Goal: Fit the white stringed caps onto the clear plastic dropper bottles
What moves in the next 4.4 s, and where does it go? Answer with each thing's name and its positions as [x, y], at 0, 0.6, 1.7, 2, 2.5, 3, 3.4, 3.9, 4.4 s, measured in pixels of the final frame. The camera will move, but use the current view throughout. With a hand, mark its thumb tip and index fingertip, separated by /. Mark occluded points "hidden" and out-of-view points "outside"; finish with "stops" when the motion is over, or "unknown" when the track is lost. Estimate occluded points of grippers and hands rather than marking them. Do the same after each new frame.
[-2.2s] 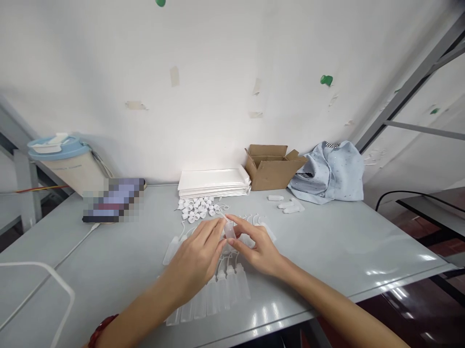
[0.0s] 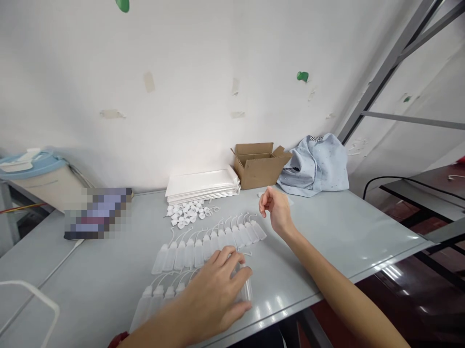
clear plastic dropper bottle: [264, 195] [264, 195] [264, 195] [263, 193] [262, 195] [247, 198] [218, 225] [210, 233] [212, 234]
white stringed cap: hidden hidden hidden [203, 197] [196, 205] [180, 212] [195, 226] [206, 231] [208, 228]
left hand: [249, 306]/[250, 279] [247, 297]/[245, 275] [210, 208]/[211, 212] [204, 197]/[205, 200] [197, 204]/[198, 207] [181, 215]/[184, 217] [194, 226]/[197, 230] [202, 231]/[205, 233] [204, 236]/[211, 235]
right hand: [267, 187]/[266, 206] [262, 188]/[261, 208] [267, 193]/[263, 186] [266, 195]/[260, 188] [269, 198]/[258, 194] [247, 200]/[243, 192] [231, 228]/[238, 225] [225, 236]/[230, 230] [224, 235]/[220, 227]

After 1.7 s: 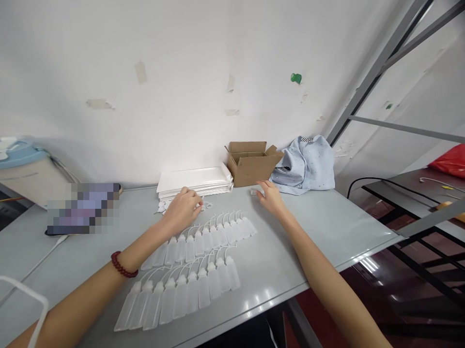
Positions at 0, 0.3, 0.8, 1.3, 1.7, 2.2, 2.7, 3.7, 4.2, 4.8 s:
clear plastic dropper bottle: [255, 192] [255, 191] [253, 193] [239, 195] [210, 221] [203, 228] [205, 229] [207, 231] [212, 238] [217, 242]
white stringed cap: hidden [195, 195] [188, 202] [172, 209] [188, 223] [198, 227] [200, 224] [205, 224] [210, 230] [217, 228]
left hand: [202, 206]/[203, 209] [196, 194]/[197, 197] [189, 201]/[190, 204] [172, 211]/[175, 214] [186, 222]/[188, 226] [194, 227]/[196, 229] [196, 232]/[202, 231] [203, 228]/[207, 232] [204, 229]/[207, 228] [216, 248]/[222, 228]
right hand: [259, 191]/[255, 184] [258, 193]/[252, 186] [260, 196]/[251, 192] [239, 198]/[235, 190] [222, 225]/[229, 222] [216, 232]/[221, 227] [215, 231]/[211, 224] [216, 238]/[205, 223] [214, 248]/[216, 230] [216, 239]/[220, 227]

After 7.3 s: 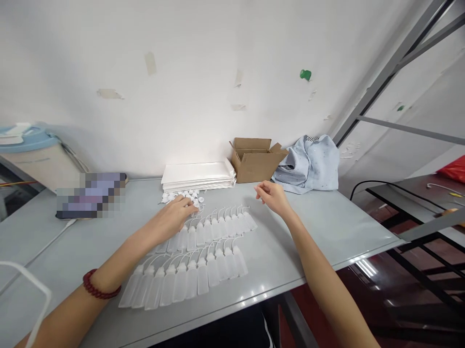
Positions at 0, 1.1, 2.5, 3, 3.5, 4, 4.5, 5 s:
clear plastic dropper bottle: hidden [280, 186] [211, 222] [214, 219] [215, 224] [217, 228] [217, 233] [220, 233]
white stringed cap: hidden [186, 202] [206, 217] [213, 212] [213, 212] [215, 214] [217, 220] [220, 218]
left hand: [187, 213]/[199, 215] [188, 204]/[188, 205] [207, 218]/[208, 218] [207, 225]/[214, 212] [209, 225]/[214, 211] [219, 237]/[216, 214] [217, 238]/[220, 219] [224, 244]/[225, 220]
right hand: [256, 187]/[258, 193] [280, 190]/[278, 181] [215, 230]/[207, 214] [217, 224]/[213, 212] [220, 225]/[214, 212] [222, 225]/[210, 217] [220, 218]/[207, 230] [221, 217]/[209, 232]

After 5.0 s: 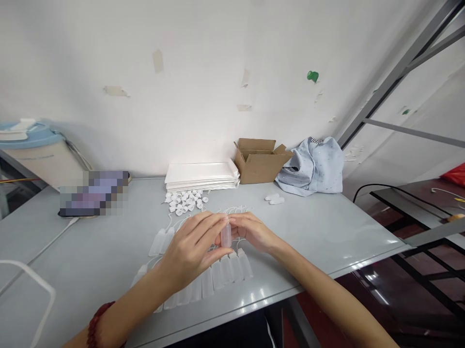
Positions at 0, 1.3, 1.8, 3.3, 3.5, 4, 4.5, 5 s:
clear plastic dropper bottle: [226, 235] [251, 264] stops
clear plastic dropper bottle: hidden hidden hidden [273, 201] [272, 201] [251, 195] [223, 220] [221, 224]
white stringed cap: [226, 219] hidden hidden [247, 249] stops
white stringed cap: hidden hidden hidden [201, 195] [188, 194] [204, 207] [215, 219] [215, 221]
left hand: [230, 247]/[232, 222] [258, 275]/[255, 255] [253, 271]/[254, 259] [204, 196]/[201, 201] [195, 192]/[191, 198] [206, 207]/[206, 211] [214, 220]/[216, 226] [218, 223]/[217, 223]
right hand: [227, 218]/[215, 234] [263, 189]/[252, 193] [265, 186]/[256, 190] [281, 202]/[275, 199] [281, 203]/[271, 202] [252, 197]/[246, 193] [227, 229]/[219, 215] [227, 229]/[217, 220]

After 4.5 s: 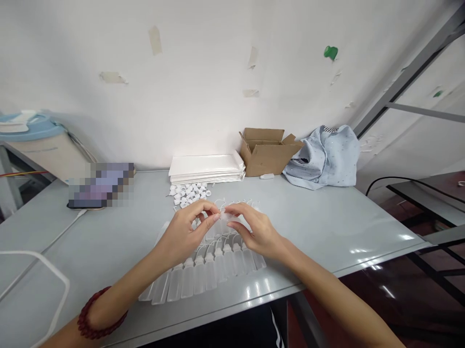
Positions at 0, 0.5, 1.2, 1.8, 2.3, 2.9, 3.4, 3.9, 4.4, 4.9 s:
clear plastic dropper bottle: [228, 215] [226, 219] [229, 217] [231, 219] [247, 226] [265, 253] [264, 257] stops
clear plastic dropper bottle: [267, 176] [267, 176] [267, 176] [267, 176] [267, 176] [267, 176] [267, 176] [266, 177] [266, 176] [246, 183]
white stringed cap: [219, 214] [220, 216] [228, 209] [230, 207] [244, 210] hidden hidden [258, 242] stops
left hand: [218, 215]/[220, 220] [222, 218]/[221, 218] [226, 225]/[228, 211] [229, 229]/[234, 210] [244, 235]/[250, 219] [270, 261]/[270, 246] [268, 262]/[268, 244] [196, 196]/[197, 196] [213, 185]/[212, 190] [193, 197]/[194, 199]
right hand: [232, 224]/[224, 210] [232, 224]/[222, 215] [228, 221]/[232, 211] [232, 216]/[234, 208] [259, 190]/[256, 207] [271, 184]/[266, 193] [273, 182]/[267, 189] [272, 186]/[265, 175] [271, 183]/[265, 176] [245, 188]/[243, 183]

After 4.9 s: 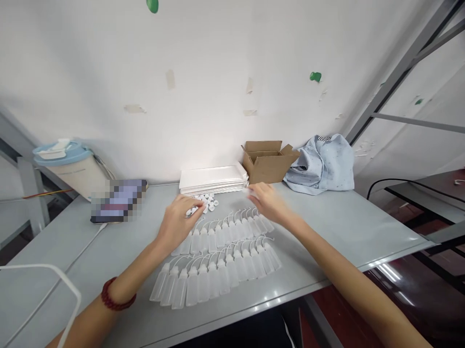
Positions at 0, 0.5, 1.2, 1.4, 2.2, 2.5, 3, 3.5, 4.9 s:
clear plastic dropper bottle: [251, 191] [218, 224] [223, 222] [224, 221] [236, 204] [234, 207] [227, 215] [224, 223] [225, 234]
white stringed cap: [203, 205] [211, 221] [218, 218] [220, 218] [234, 197] [231, 202] [224, 211] [218, 221] [217, 233]
left hand: [204, 206]/[204, 209] [209, 223]/[214, 223] [210, 229]/[220, 223] [212, 230]/[223, 222] [191, 212]/[194, 211] [195, 216]/[200, 215] [202, 211]/[200, 211] [219, 222]/[219, 223] [221, 235]/[214, 249]
right hand: [249, 197]/[248, 192] [223, 227]/[220, 222] [224, 227]/[219, 216] [224, 229]/[219, 212] [235, 207]/[235, 198] [231, 211]/[230, 204] [226, 220]/[224, 212] [224, 228]/[218, 220] [225, 237]/[220, 232]

